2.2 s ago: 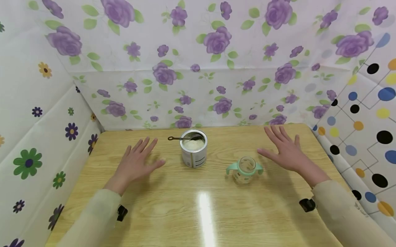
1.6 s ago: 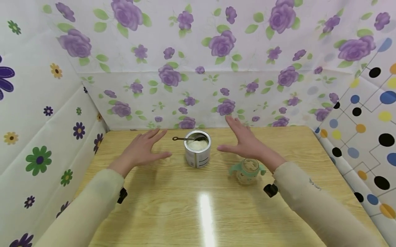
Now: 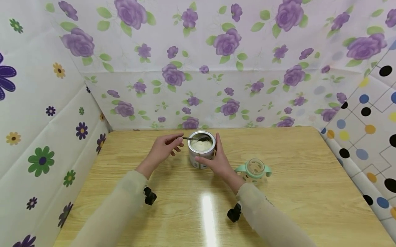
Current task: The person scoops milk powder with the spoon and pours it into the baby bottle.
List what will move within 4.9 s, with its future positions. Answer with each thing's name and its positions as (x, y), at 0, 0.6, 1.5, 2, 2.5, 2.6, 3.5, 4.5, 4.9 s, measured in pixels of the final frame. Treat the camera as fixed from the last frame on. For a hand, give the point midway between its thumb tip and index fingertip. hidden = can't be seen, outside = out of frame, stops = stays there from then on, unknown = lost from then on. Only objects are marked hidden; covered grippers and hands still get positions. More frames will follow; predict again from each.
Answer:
left hand: (181, 135) (184, 129) (187, 126) (186, 125) (190, 127) (189, 126) (190, 127) (189, 129) (188, 130)

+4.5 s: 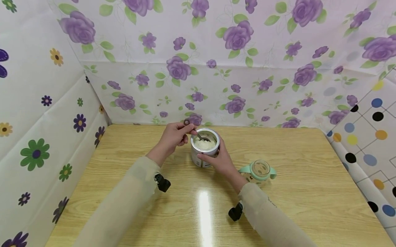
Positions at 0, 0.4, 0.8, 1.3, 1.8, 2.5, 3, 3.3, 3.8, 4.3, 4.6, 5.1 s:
dark long-handled spoon: (197, 134) (197, 136) (196, 136) (195, 135) (193, 134) (192, 134) (191, 134) (192, 133) (193, 133) (193, 130) (194, 127) (203, 128)
left hand: (193, 127) (192, 128) (190, 129) (188, 127) (185, 128) (184, 128) (183, 128) (184, 127) (185, 127) (183, 125) (184, 123) (192, 122)
right hand: (204, 142) (204, 142) (204, 142) (204, 142) (204, 142) (204, 142) (204, 142) (204, 142) (206, 142) (214, 138) (227, 136) (253, 156)

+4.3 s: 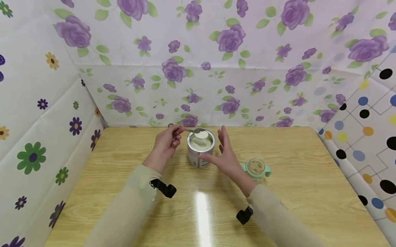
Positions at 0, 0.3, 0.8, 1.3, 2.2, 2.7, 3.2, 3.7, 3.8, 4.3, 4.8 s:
dark long-handled spoon: (189, 130) (190, 128) (199, 128) (216, 132) (238, 143) (242, 149) (243, 153) (246, 155) (247, 155) (247, 156) (250, 157)
left hand: (179, 126) (180, 124) (188, 123) (205, 127) (225, 137) (230, 143) (234, 146) (239, 148) (240, 148) (241, 149) (245, 151)
right hand: (210, 138) (223, 135) (248, 154) (247, 161) (246, 165) stops

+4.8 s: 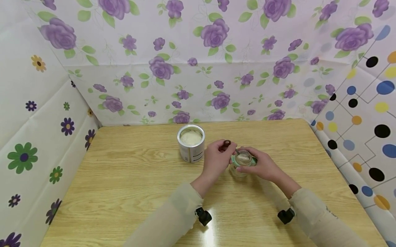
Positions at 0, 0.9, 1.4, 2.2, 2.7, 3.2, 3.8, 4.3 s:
dark long-handled spoon: (236, 151) (238, 152) (238, 152) (239, 149) (237, 147) (232, 138) (198, 121) (182, 120)
left hand: (232, 145) (233, 150) (234, 150) (236, 143) (235, 141) (225, 132) (193, 115) (179, 115)
right hand: (234, 158) (234, 157) (234, 157) (234, 157) (234, 157) (235, 157) (225, 141) (200, 132)

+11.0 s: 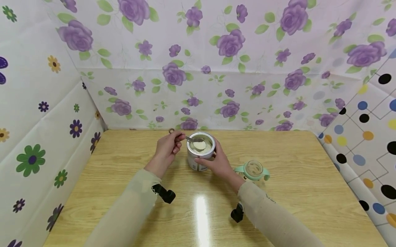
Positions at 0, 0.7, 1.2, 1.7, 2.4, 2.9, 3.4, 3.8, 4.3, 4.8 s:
dark long-handled spoon: (187, 138) (188, 138) (189, 135) (194, 131) (218, 133) (231, 139) (236, 144) (238, 148) (241, 152) (245, 156)
left hand: (182, 133) (182, 133) (182, 129) (187, 124) (209, 125) (222, 131) (227, 137) (229, 141) (234, 145) (239, 148)
right hand: (200, 145) (202, 145) (207, 143) (220, 139) (250, 153) (248, 164) (246, 166) stops

